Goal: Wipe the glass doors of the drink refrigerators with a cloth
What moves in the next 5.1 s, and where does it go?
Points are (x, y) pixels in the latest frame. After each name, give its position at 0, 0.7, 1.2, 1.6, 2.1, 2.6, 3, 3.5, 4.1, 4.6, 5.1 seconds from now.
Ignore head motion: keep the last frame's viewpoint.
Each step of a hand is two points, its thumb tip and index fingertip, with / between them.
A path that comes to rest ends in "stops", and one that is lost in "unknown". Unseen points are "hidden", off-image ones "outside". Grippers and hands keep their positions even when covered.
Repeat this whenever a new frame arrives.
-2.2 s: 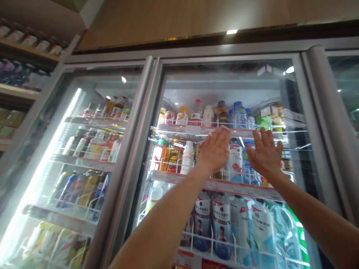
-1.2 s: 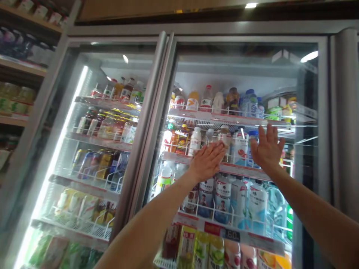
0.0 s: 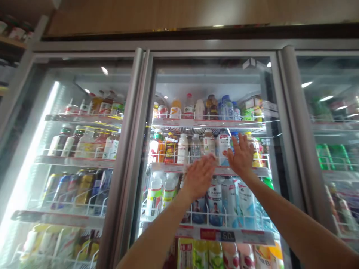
small pale cloth: (208, 162) (175, 150) (189, 195) (196, 187) (210, 147) (227, 132) (264, 202) (248, 201) (206, 213) (180, 227) (155, 182)
left hand: (202, 174)/(208, 161) (184, 170)/(186, 155) (189, 198)/(201, 190) (195, 190)/(206, 181) (211, 162)/(218, 149) (235, 148)/(241, 135) (274, 211)/(292, 209) (248, 216)/(264, 210) (203, 224)/(217, 217) (178, 236)/(191, 232) (162, 210)/(168, 196)
right hand: (229, 149)/(231, 137) (229, 150)/(232, 138) (225, 164)/(227, 150) (225, 166)/(226, 151) (251, 183)/(252, 167) (283, 186)/(284, 169) (311, 194)/(311, 175) (274, 198)/(271, 179) (246, 217)/(240, 198) (227, 220)/(219, 201) (222, 219)/(214, 201)

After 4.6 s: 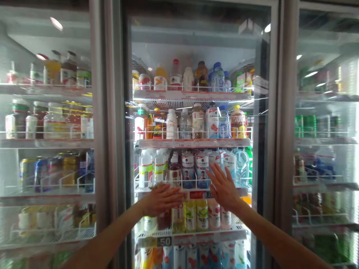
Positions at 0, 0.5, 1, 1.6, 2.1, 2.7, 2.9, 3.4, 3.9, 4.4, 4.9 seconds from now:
small pale cloth: (171, 191) (144, 157) (167, 169) (155, 141) (186, 165) (189, 150) (182, 148) (225, 141) (207, 167) (193, 186) (204, 191)
left hand: (169, 198)/(180, 194) (153, 180)/(158, 168) (165, 180)/(174, 172) (169, 163)/(174, 151) (184, 169)/(193, 161) (186, 168)/(182, 152) (166, 167)/(162, 153) (166, 167)/(159, 154) (167, 181)/(160, 166) (164, 201)/(161, 185) (163, 209)/(160, 195)
right hand: (212, 182)/(205, 168) (207, 181)/(201, 168) (207, 180)/(202, 167) (208, 175)/(203, 162) (210, 174)/(205, 161) (190, 170)/(186, 154) (170, 164)/(171, 152) (216, 159)/(215, 148) (212, 181)/(210, 169) (199, 199)/(193, 187) (208, 205)/(203, 192)

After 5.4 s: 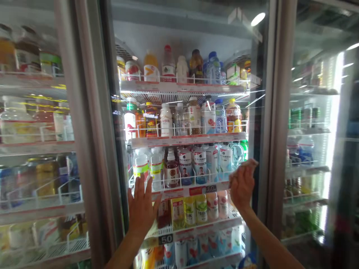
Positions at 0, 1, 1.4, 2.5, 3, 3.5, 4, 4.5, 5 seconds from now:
small pale cloth: (246, 169) (209, 153) (199, 150) (215, 125) (229, 110) (254, 91) (212, 80) (175, 84) (157, 53)
left hand: (159, 196)/(153, 182) (159, 178)/(151, 163) (159, 177)/(151, 163) (166, 152)/(156, 137) (165, 136)/(153, 120) (157, 124)/(143, 109) (156, 125)/(142, 109) (148, 119)/(136, 104) (98, 97)/(81, 70)
right hand: (226, 180)/(232, 170) (210, 168)/(207, 157) (205, 161)/(201, 151) (216, 142)/(213, 131) (222, 126)/(220, 115) (230, 105)/(233, 92) (211, 101)/(207, 89) (181, 97)/(174, 83) (146, 81)/(142, 63)

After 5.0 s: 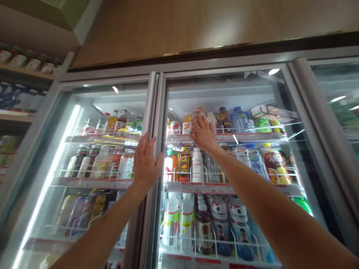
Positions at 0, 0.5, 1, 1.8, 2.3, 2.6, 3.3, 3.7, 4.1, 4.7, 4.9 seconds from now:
small pale cloth: (197, 118) (206, 126) (232, 131) (243, 159) (296, 156) (301, 165) (254, 187) (240, 181) (250, 171) (230, 190) (236, 183)
left hand: (160, 153)/(156, 138) (165, 154)/(162, 140) (191, 155)/(183, 143) (199, 164)/(188, 150) (203, 169)/(190, 155) (207, 187)/(195, 167) (206, 202)/(198, 180) (203, 214)/(197, 191) (198, 219)/(194, 197) (247, 207)/(241, 188) (240, 195)/(239, 180)
right hand: (188, 136)/(186, 124) (193, 147)/(191, 136) (235, 147)/(229, 136) (256, 173)/(247, 161) (278, 174)/(274, 161) (284, 184)/(282, 168) (261, 202)/(254, 187) (240, 203)/(232, 189) (241, 196)/(237, 181) (257, 211)/(258, 192) (264, 204)/(265, 187)

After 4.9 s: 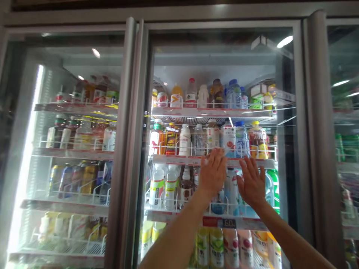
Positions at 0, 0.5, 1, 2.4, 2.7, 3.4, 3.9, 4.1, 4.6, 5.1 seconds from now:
small pale cloth: (215, 156) (191, 151) (159, 136) (252, 126) (264, 164) (222, 202) (180, 160) (180, 204) (156, 156) (185, 170)
left hand: (217, 167)/(219, 154) (195, 165)/(198, 150) (176, 155)/(180, 139) (263, 150)/(268, 136) (267, 179)/(281, 168) (219, 207)/(231, 199) (184, 185)/(192, 173) (177, 207)/(188, 199) (167, 180)/(170, 166) (182, 178)/(191, 167)

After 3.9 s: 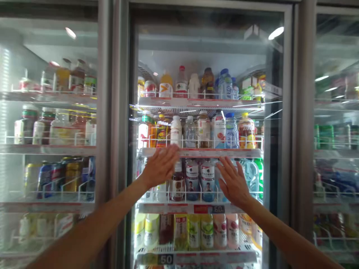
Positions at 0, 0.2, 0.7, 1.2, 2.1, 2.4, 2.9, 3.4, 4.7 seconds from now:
small pale cloth: (171, 153) (171, 197) (145, 150) (176, 164) (219, 162) (235, 178) (254, 163) (230, 185) (141, 129)
left hand: (175, 178)/(183, 166) (168, 200)/(179, 191) (157, 174)/(160, 160) (173, 172)/(182, 160) (221, 181)/(231, 170) (235, 185)/(245, 176) (256, 187)/(268, 178) (230, 200)/(242, 192) (159, 146)/(154, 130)
right hand: (219, 178)/(216, 164) (208, 182)/(201, 168) (198, 178)/(192, 163) (206, 172)/(200, 158) (248, 179)/(248, 163) (263, 182)/(264, 166) (288, 189)/(291, 172) (264, 191)/(264, 174) (204, 160)/(201, 146)

